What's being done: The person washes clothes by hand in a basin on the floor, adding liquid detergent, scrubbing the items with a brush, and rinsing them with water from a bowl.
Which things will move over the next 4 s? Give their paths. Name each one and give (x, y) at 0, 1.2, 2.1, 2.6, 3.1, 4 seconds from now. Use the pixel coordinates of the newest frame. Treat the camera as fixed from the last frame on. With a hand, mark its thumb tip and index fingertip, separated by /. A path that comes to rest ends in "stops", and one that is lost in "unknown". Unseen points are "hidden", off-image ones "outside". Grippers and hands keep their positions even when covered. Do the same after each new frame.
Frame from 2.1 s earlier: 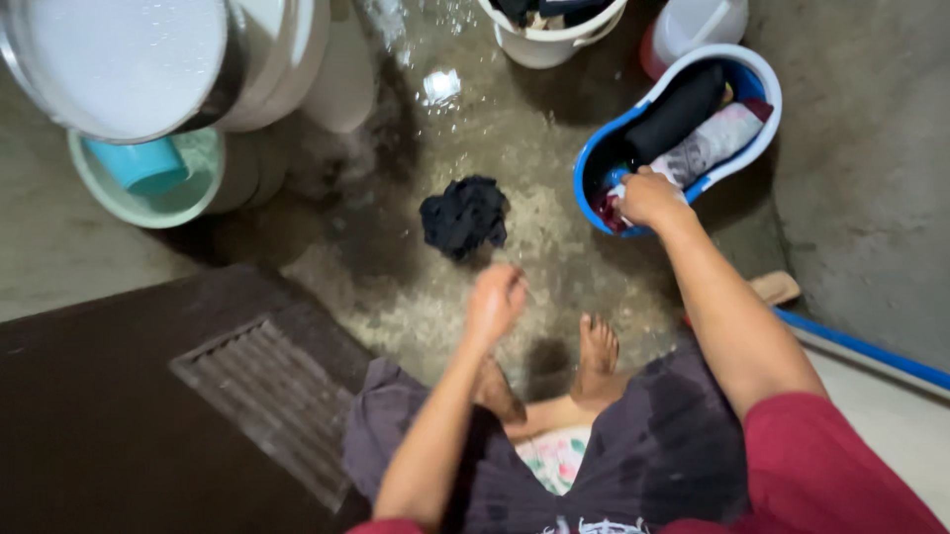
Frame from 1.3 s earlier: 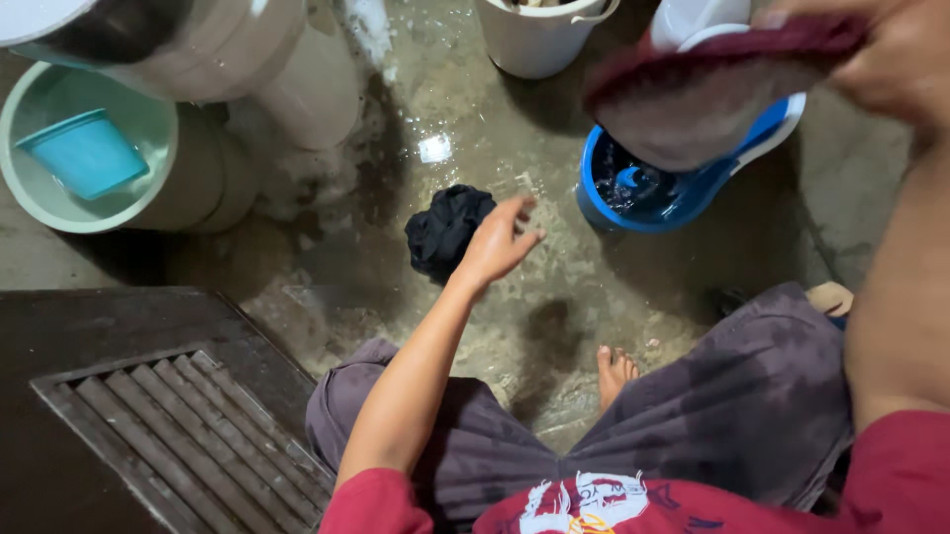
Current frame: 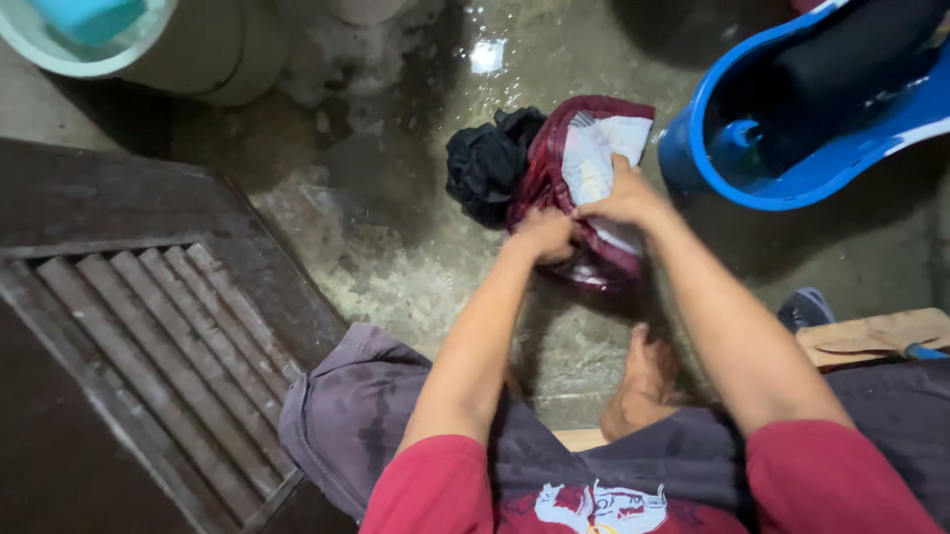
maroon floral oval mat: (586, 185) (527, 190) (557, 216) (619, 277) stops
black cloth: (487, 166) (409, 150) (368, 156) stops
black floral oval mat: (846, 74) (846, 74) (846, 74) (914, 70) (593, 48) (461, 106)
left hand: (569, 246)/(571, 239) (412, 122)/(394, 128) (470, 194)/(456, 167) (531, 153)/(514, 134) (476, 51)/(510, 59) (365, 124)/(354, 97)
right hand: (579, 205)/(610, 155) (602, 165)/(595, 164) (757, 108)/(881, 43) outside unknown

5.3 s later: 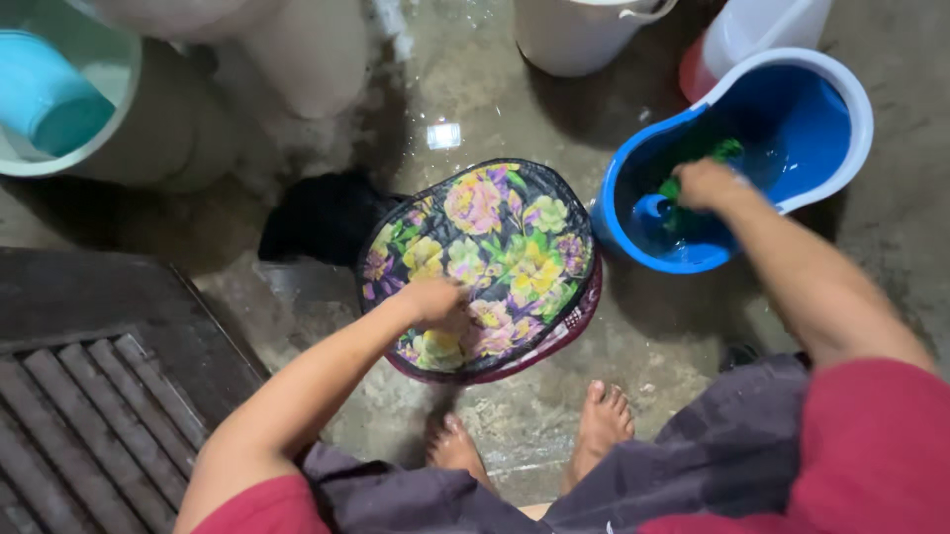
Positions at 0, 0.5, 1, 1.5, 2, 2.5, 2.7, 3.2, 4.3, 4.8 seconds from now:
green cloth: (698, 178) (617, 167) (462, 147) (403, 238) (384, 235) (400, 276) (383, 279) (417, 227) (394, 297) (394, 297)
left hand: (460, 308)/(455, 299) (558, 199)/(535, 128) (426, 183)/(429, 148) (380, 234)/(383, 184) (358, 191)/(388, 180) (399, 222)/(415, 230) (418, 225)/(436, 236) (400, 204)/(402, 203) (371, 187)/(369, 161) outside

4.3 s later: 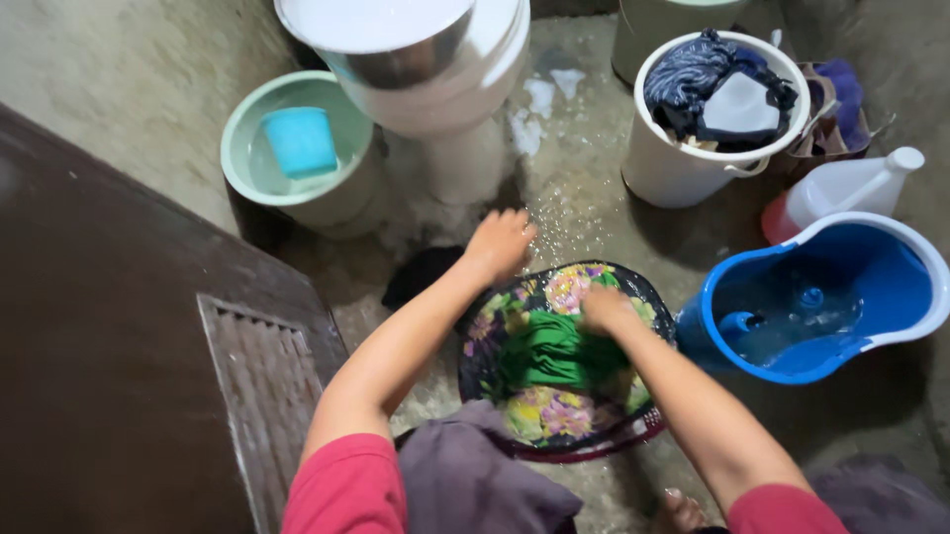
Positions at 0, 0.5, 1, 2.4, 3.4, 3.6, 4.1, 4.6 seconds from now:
steel bowl: (383, 22) (383, 22) outside (590, 229) (567, 246) (569, 249) (550, 243) (552, 248)
left hand: (521, 261)/(525, 243) (501, 119)/(508, 94) (532, 129)/(517, 115) (538, 299)/(565, 287) (551, 304)/(545, 302) (547, 304)/(544, 302) (538, 306)/(534, 299) (537, 306)/(532, 296)
right hand: (580, 320)/(586, 309) (549, 219)/(559, 221) (461, 34)/(460, 59) (606, 297)/(600, 286) (578, 337)/(581, 342) (575, 332)/(571, 338) (566, 360)/(567, 360) (564, 313)/(559, 320)

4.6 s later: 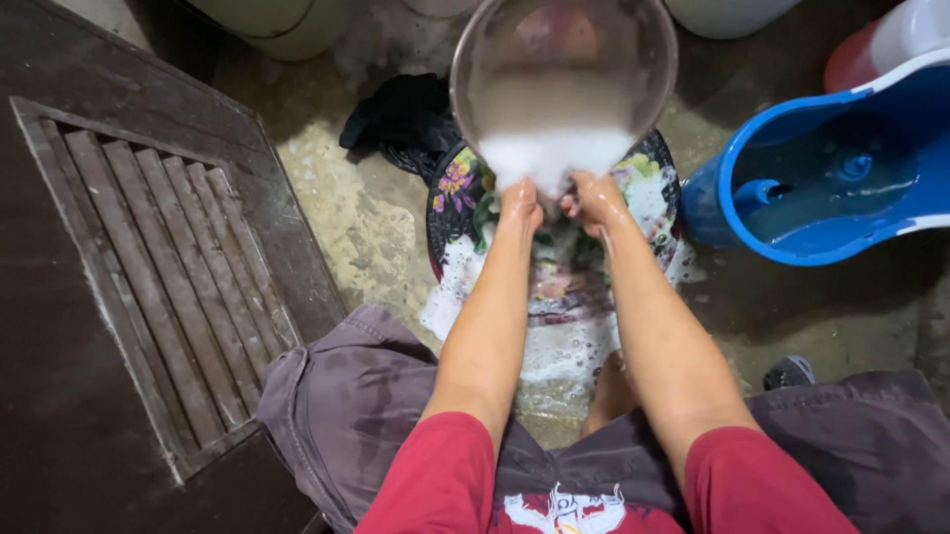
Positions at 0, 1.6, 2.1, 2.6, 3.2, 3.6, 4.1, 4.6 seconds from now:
steel bowl: (564, 77) outside outside outside outside stops
blue mop bucket: (834, 166) (834, 166) (834, 166) (834, 166) (925, 199) (920, 202) outside outside
left hand: (534, 160)/(529, 147) (556, 87)/(560, 106) unknown
right hand: (567, 172)/(560, 179) (623, 90)/(606, 114) (631, 93)/(615, 99) (723, 167)/(751, 167) (859, 185)/(861, 216) outside outside outside

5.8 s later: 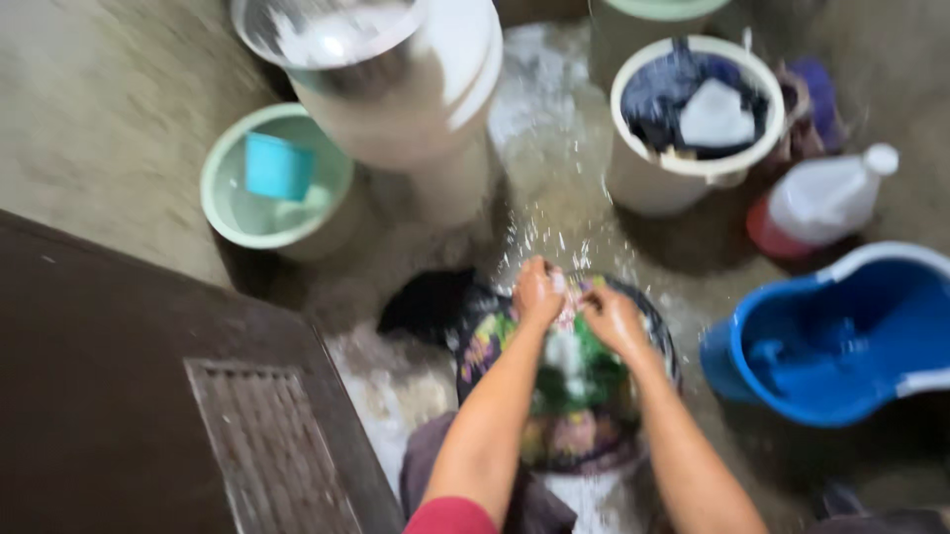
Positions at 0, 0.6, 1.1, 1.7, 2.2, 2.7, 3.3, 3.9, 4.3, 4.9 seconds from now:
teal plastic dipper: (279, 168) (279, 168) (279, 168) (279, 168) (279, 168) (279, 168) (264, 109) (261, 112) (430, 217) (479, 265)
small white scrub brush: hidden hidden hidden hidden hidden (516, 139) (561, 292) (547, 329) (529, 298) (527, 305)
left hand: (560, 280)/(550, 269) (450, 131)/(450, 95) (463, 130)/(464, 75) (449, 114)/(457, 82) (445, 90)/(448, 56) (468, 117)/(468, 91) (270, 129)/(270, 99) (269, 107)/(241, 109) (419, 245)/(404, 216) (461, 303)/(460, 280)
right hand: (583, 304)/(583, 296) (496, 76)/(500, 88) outside outside outside (521, 125)/(514, 123) (551, 297)/(552, 278) (543, 299)/(539, 302) (519, 272)/(517, 268) (518, 280)/(508, 295)

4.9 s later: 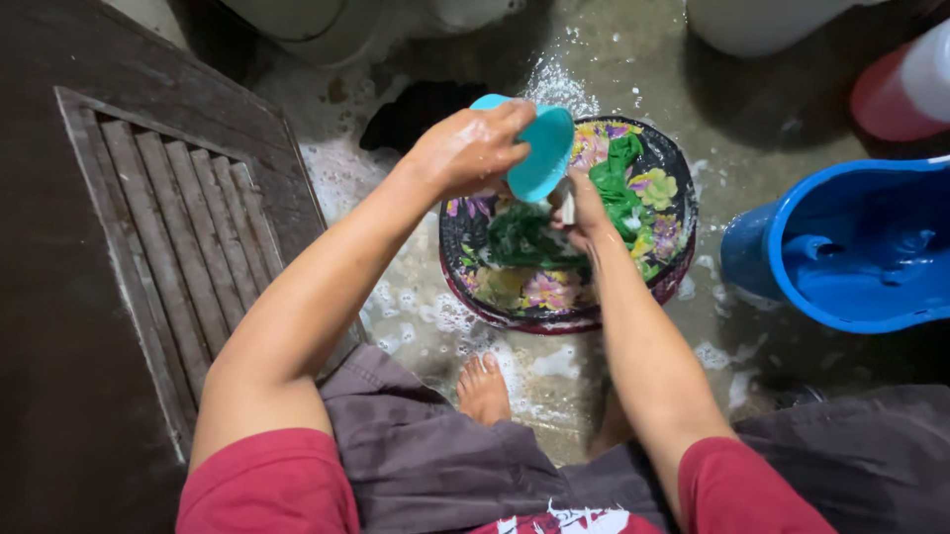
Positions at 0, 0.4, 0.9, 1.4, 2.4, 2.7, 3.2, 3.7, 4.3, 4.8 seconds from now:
teal plastic dipper: (530, 145) (535, 159) (542, 159) (516, 131) (516, 117) outside outside outside (538, 162) (539, 168)
small white scrub brush: (567, 205) (568, 206) hidden hidden (552, 204) (567, 187) (581, 217) (592, 227) (570, 206) (566, 219)
left hand: (501, 186)/(507, 157) (509, 193)/(513, 174) (513, 189)/(513, 169) (539, 194)/(539, 167) (499, 153)/(519, 123) outside outside outside (507, 189)/(508, 155) (510, 193)/(514, 169)
right hand: (564, 174)/(549, 189) (565, 177)/(557, 182) (553, 170)/(542, 170) (552, 165)/(536, 157) (556, 168)/(545, 177) (551, 191)/(555, 186) (574, 206)/(582, 201) (585, 210)/(586, 209) (569, 179)/(564, 171) (565, 190)/(561, 192)

